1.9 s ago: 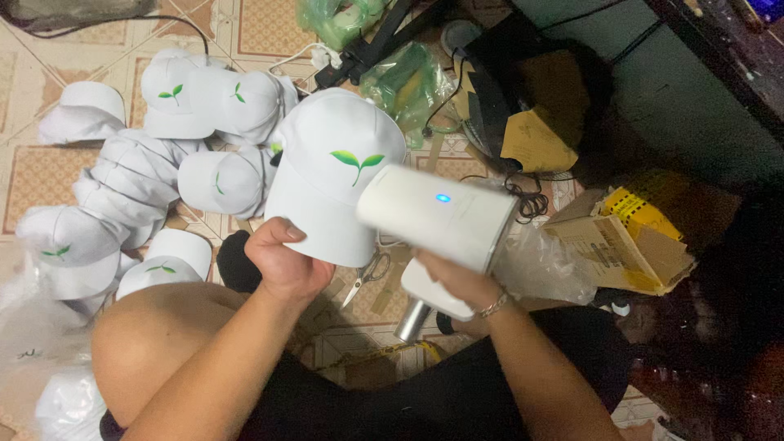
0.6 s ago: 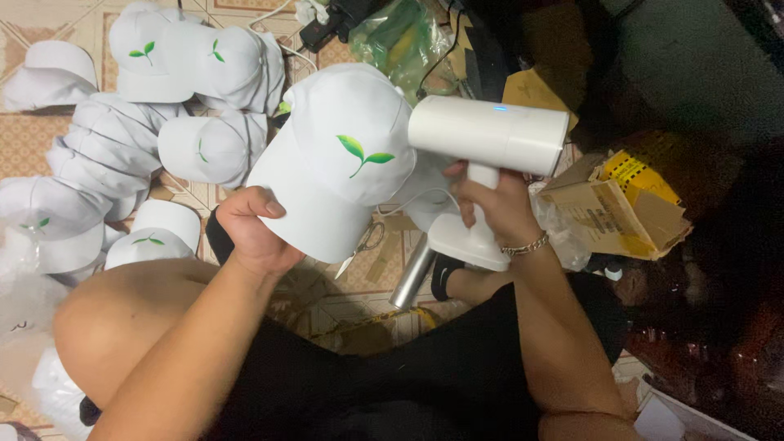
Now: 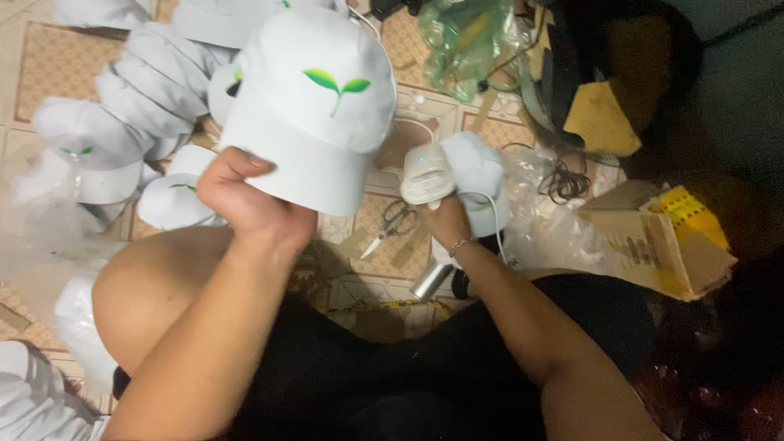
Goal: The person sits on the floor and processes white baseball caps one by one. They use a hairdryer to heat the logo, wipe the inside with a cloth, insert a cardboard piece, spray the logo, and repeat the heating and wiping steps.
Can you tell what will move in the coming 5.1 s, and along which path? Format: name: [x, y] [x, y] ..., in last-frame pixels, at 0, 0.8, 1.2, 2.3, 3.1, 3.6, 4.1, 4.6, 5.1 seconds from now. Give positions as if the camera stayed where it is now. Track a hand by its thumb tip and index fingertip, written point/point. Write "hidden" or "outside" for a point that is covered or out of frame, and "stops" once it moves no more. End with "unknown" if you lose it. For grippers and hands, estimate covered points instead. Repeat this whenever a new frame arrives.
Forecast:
white cap with green sprout logo: [312, 108] [334, 109] [362, 123] [490, 380] [492, 345] [618, 230] [441, 163] [330, 90] [336, 102]
white handheld steamer dryer: [428, 181] [382, 224] [364, 240] hidden hidden [387, 199] stops
watermelon plush toy: hidden hidden hidden outside outside [134, 288] hidden hidden hidden
green patterned cloth bundle: hidden hidden hidden [397, 284] [122, 376] [40, 228] [102, 228] [150, 229] [187, 229]
left hand: [254, 162]/[273, 109] [279, 164]/[305, 120] [284, 181]/[324, 124] outside/[493, 417] outside/[273, 440] [7, 302]/[36, 280] [174, 264]/[151, 256] [317, 122]/[311, 125] [325, 137]/[318, 150]
right hand: [415, 201]/[424, 191] [363, 216]/[371, 208] [388, 187]/[394, 180] [553, 382]/[537, 353] [612, 334]/[598, 311] [700, 332]/[678, 278] [440, 258]/[435, 207] [427, 197]/[422, 200] [424, 192]/[421, 181]

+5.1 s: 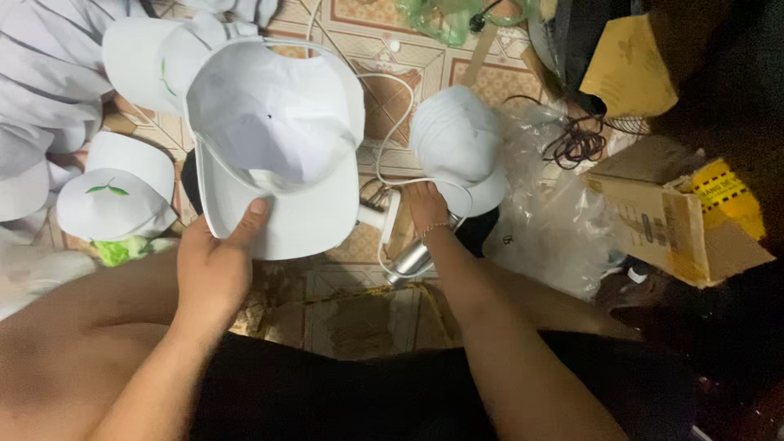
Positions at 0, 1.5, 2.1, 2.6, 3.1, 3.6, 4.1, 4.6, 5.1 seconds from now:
white cap with green sprout logo: [277, 145] outside outside outside outside outside outside outside outside
brown cardboard strip: hidden [398, 427] outside outside outside outside outside outside outside
left hand: [262, 203]/[261, 207] outside outside outside outside outside outside outside outside
right hand: [413, 197]/[409, 183] [425, 435]/[417, 409] [411, 439]/[376, 405] outside outside outside outside [483, 428]/[499, 400] outside

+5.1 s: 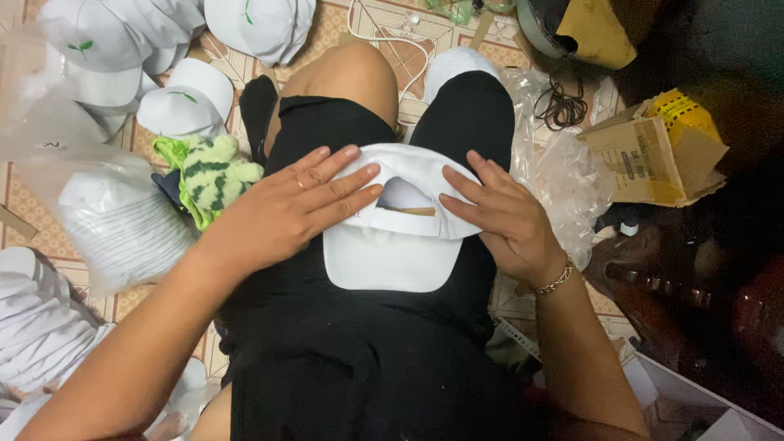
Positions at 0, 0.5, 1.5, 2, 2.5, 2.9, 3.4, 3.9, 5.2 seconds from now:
white cap with green sprout logo: [396, 214] [388, 212] [349, 175] [349, 98] outside outside outside outside outside
silver spray can: hidden hidden hidden [406, 212] [406, 212] [406, 212] [412, 206] [440, 104] [468, 103]
left hand: [334, 212]/[377, 184] [390, 229]/[400, 194] [203, 182]/[311, 138] [213, 83]/[319, 60] outside outside outside outside outside
right hand: [473, 217]/[438, 197] [427, 241]/[433, 215] [458, 188]/[448, 146] [450, 88]/[411, 68] [401, 131]/[400, 130] [424, 167]/[440, 179] [402, 197]/[422, 186] [432, 118]/[473, 58] [529, 60]/outside

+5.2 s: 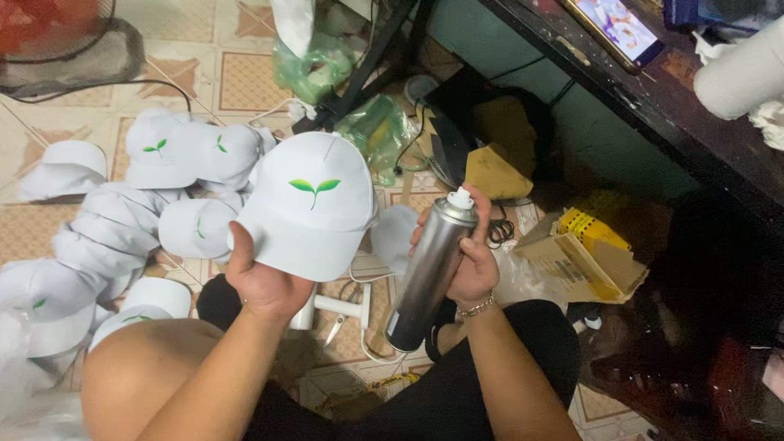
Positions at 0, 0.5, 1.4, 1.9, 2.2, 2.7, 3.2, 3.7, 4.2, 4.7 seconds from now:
white cap with green sprout logo: [309, 202] [317, 204] [321, 208] [325, 211] [335, 207] [353, 204] [345, 198] [352, 206] [332, 200] [311, 193]
silver spray can: [431, 272] [440, 270] [416, 251] [431, 242] [434, 246] [407, 245] [392, 274] [410, 257] [435, 248] [434, 269]
left hand: [237, 227]/[284, 190] [266, 231]/[294, 194] [287, 245]/[306, 200] [293, 249]/[317, 210] [327, 268]/[341, 251] [346, 276]/[358, 248] [350, 271]/[360, 244] [358, 280]/[358, 242] [347, 261]/[354, 246] [282, 207]/[305, 188]
right hand: [469, 242]/[471, 190] [461, 222]/[475, 182] [392, 244]/[411, 208] [402, 232]/[421, 197] [401, 231]/[419, 195] [387, 238]/[404, 198] [379, 261]/[390, 218] [388, 247]/[403, 209] [402, 227]/[429, 192] [404, 234]/[434, 195]

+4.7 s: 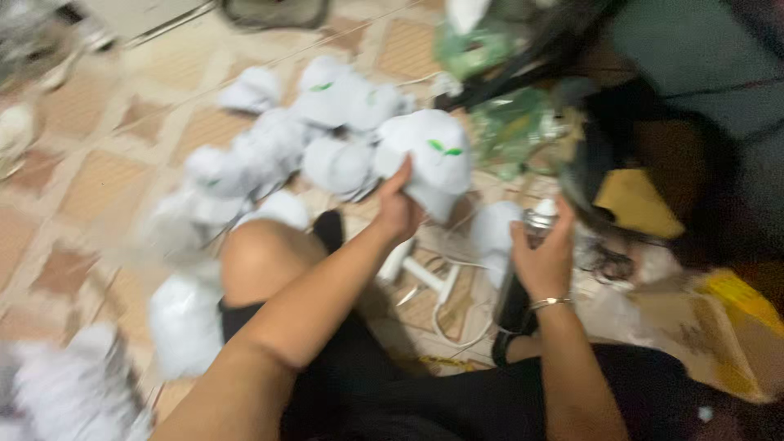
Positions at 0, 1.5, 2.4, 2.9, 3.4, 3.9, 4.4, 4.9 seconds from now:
white cap with green sprout logo: [425, 159] [324, 133] stops
green patterned cloth bundle: hidden hidden hidden hidden [242, 327] [242, 327] [242, 327] [229, 257]
silver spray can: [527, 269] [463, 323] [466, 288] stops
white cap with green sprout logo: [495, 239] [495, 239] [499, 220] [515, 216] [477, 392] [472, 429] [514, 313] [468, 238]
left hand: [404, 161]/[427, 151] [269, 130]/[264, 132] [243, 237]/[234, 224] [341, 232]/[331, 212] [507, 437]/[489, 350] outside/[471, 401] [320, 258]/[315, 218] [268, 273]/[225, 256]
right hand: [507, 225]/[552, 197] [439, 311]/[435, 283] [500, 248]/[524, 236] [522, 213]/[522, 191] [494, 392]/[469, 342] [523, 434]/[509, 394] [568, 333]/[574, 303] [496, 274]/[508, 245]

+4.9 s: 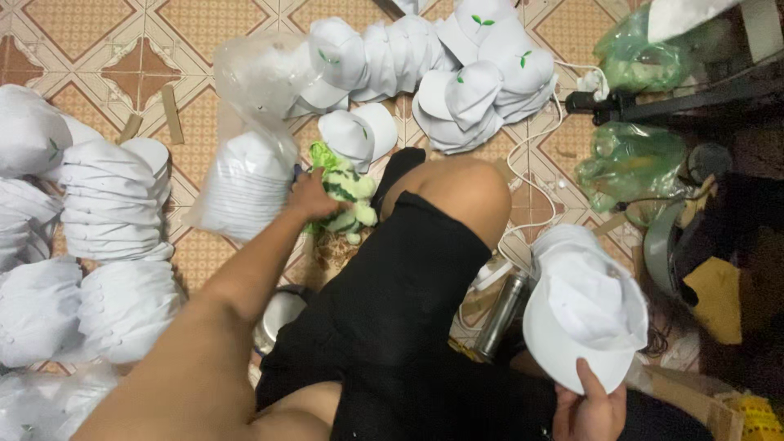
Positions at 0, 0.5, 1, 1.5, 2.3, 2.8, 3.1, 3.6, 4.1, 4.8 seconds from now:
watermelon plush toy: [349, 202] [343, 212] [307, 181] [357, 234] [337, 197] [386, 319] [474, 412] [585, 376] [559, 410] [559, 402]
green patterned cloth bundle: [321, 165] [316, 167] [280, 193] [335, 212] [326, 162] [468, 239] [478, 327] [460, 354] [424, 431] outside
white cap with green sprout logo: [584, 312] [560, 304] [561, 300] [555, 290] [621, 335] [578, 398] outside outside outside [516, 419]
left hand: [349, 203]/[320, 162] [344, 215]/[327, 180] [285, 173]/[292, 167] [350, 235]/[338, 218] [339, 203]/[339, 185] [406, 329]/[421, 276] outside/[479, 373] [451, 393]/[453, 350] outside outside/[465, 401]
right hand: [582, 358]/[604, 337] [570, 332]/[594, 317] [560, 326]/[583, 308] [551, 335]/[576, 315] [576, 393]/[614, 390] outside outside outside/[628, 430] outside outside

